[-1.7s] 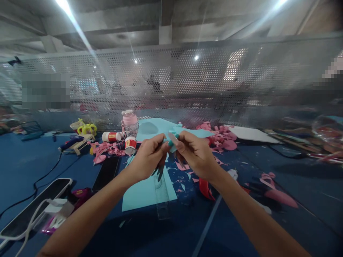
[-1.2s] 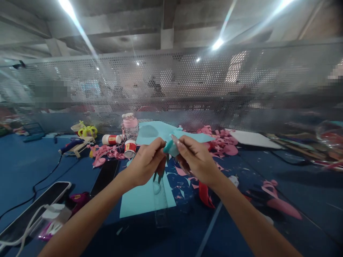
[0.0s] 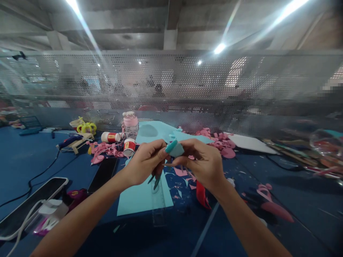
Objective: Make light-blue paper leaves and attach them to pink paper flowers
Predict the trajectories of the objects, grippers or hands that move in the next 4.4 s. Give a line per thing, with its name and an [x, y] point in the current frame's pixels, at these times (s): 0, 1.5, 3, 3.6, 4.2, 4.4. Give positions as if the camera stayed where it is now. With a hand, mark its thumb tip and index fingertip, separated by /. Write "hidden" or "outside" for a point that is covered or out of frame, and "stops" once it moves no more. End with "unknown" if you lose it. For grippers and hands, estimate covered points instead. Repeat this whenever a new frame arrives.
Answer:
small light-blue paper leaf: [176, 149] [173, 154] [171, 150] [167, 151] [169, 149] [173, 148]
left hand: [170, 149]/[165, 159] [169, 147]/[167, 159] [176, 153]/[170, 142] [177, 154]/[168, 144] [169, 145]/[167, 140] [167, 150]/[167, 142]
right hand: [172, 158]/[173, 149] [176, 148]/[181, 160] [180, 141]/[184, 156] [169, 148]/[177, 156] [173, 145]/[178, 156] [177, 141]/[183, 154]

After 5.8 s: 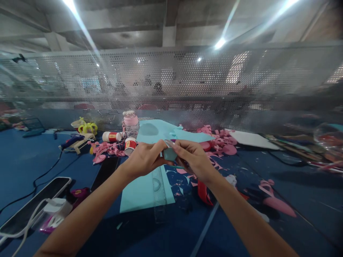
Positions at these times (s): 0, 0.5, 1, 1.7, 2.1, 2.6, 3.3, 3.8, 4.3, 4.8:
left hand: [170, 159]/[165, 154] [168, 150]/[159, 158] [169, 142]/[169, 157] [168, 144]/[163, 156] [168, 144]/[164, 157] [168, 144]/[164, 157] [166, 145]/[164, 156] [169, 154]/[172, 146] [173, 155]/[167, 149] [163, 149]/[165, 152]
right hand: [171, 144]/[179, 157] [172, 141]/[172, 158] [174, 145]/[179, 159] [171, 147]/[174, 160] [172, 147]/[174, 160] [172, 149]/[175, 162] [175, 143]/[174, 160] [172, 137]/[182, 158] [171, 140]/[177, 157] [173, 142]/[179, 160]

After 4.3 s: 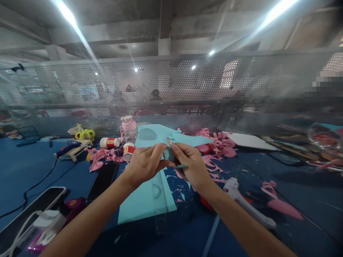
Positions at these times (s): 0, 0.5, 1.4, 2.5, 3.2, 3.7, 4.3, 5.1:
small light-blue paper leaf: [168, 153] [168, 154] [171, 149] [172, 159] [152, 182] [153, 185] [150, 179] [145, 174]
dark-handled scissors: hidden hidden hidden hidden [185, 164] [185, 164] [181, 159] [174, 172]
tangle of pink paper scraps: hidden hidden hidden hidden [184, 152] [184, 152] [179, 148] [182, 173]
left hand: [172, 158]/[167, 152] [162, 151]/[164, 155] [164, 145]/[167, 156] [176, 165]/[172, 161] [155, 185]/[150, 179] [156, 189]/[152, 183] [153, 185]/[149, 182] [147, 177]/[142, 170]
right hand: [170, 142]/[177, 159] [172, 144]/[178, 162] [173, 144]/[183, 161] [172, 153]/[186, 164] [195, 173]/[202, 171] [180, 169]/[184, 162] [184, 163]/[185, 165] [181, 178]/[186, 179]

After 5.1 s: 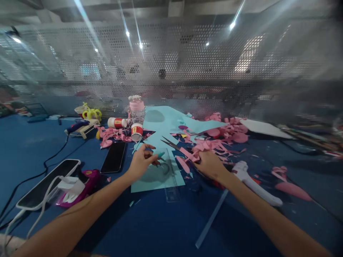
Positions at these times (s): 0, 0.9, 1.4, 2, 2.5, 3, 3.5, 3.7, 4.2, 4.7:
small light-blue paper leaf: [156, 153] [158, 155] [158, 155] [158, 156] [161, 160] [159, 157] stops
dark-handled scissors: [185, 153] [181, 159] [181, 159] [182, 159] [195, 155] [189, 151] [183, 164] [182, 160] [181, 161] [185, 161]
tangle of pink paper scraps: [192, 155] [191, 158] [191, 158] [191, 158] [198, 150] [193, 149] [190, 159] stops
left hand: [160, 155]/[154, 150] [160, 157]/[153, 150] [159, 157]/[153, 151] [161, 158]/[153, 152] [164, 163]/[163, 153] [162, 161]/[157, 153] stops
right hand: [192, 159]/[196, 160] [189, 165]/[191, 163] [189, 166]/[190, 164] [191, 167]/[192, 165] [195, 156]/[203, 157] [190, 157]/[198, 155] [189, 167]/[195, 163] [190, 168]/[195, 165] stops

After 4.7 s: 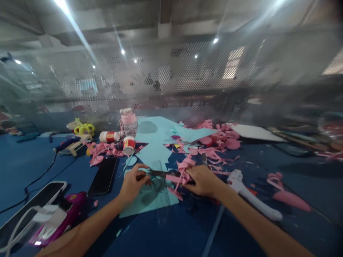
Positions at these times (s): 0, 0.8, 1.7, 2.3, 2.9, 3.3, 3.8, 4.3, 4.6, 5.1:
dark-handled scissors: [176, 175] [176, 177] [176, 177] [174, 178] [172, 177] [172, 177] [172, 178] [170, 181] [172, 173] [172, 176]
right hand: [184, 184]/[188, 180] [186, 184]/[188, 182] [187, 183]/[189, 181] [183, 184]/[185, 176] [180, 183]/[180, 171] [181, 185]/[179, 173] [179, 185]/[179, 173] [174, 190]/[178, 175] [177, 179]/[180, 171] [178, 183]/[181, 175]

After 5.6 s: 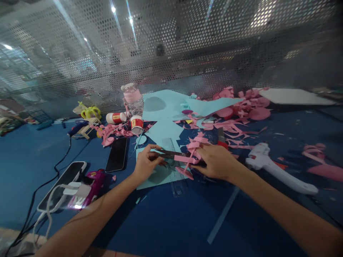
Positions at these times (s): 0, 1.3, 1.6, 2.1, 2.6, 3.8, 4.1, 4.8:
small light-blue paper leaf: [161, 155] [162, 152] [175, 151] [199, 137] [188, 140] [180, 160] stops
dark-handled scissors: [185, 156] [192, 146] [214, 147] [213, 153] [212, 159] stops
tangle of pink paper scraps: [193, 153] [199, 145] [205, 146] stops
left hand: [165, 157]/[160, 150] [164, 154]/[160, 147] [174, 152]/[174, 143] [206, 151]/[199, 123] [186, 135]/[183, 149] [177, 156]/[176, 167] [177, 162]/[178, 169] [175, 158]/[175, 168]
right hand: [192, 163]/[191, 151] [199, 152]/[204, 148] [214, 149]/[218, 149] [215, 113]/[203, 142] [188, 130]/[196, 150] [179, 163]/[183, 166] [183, 161]/[182, 167] [187, 153]/[185, 165]

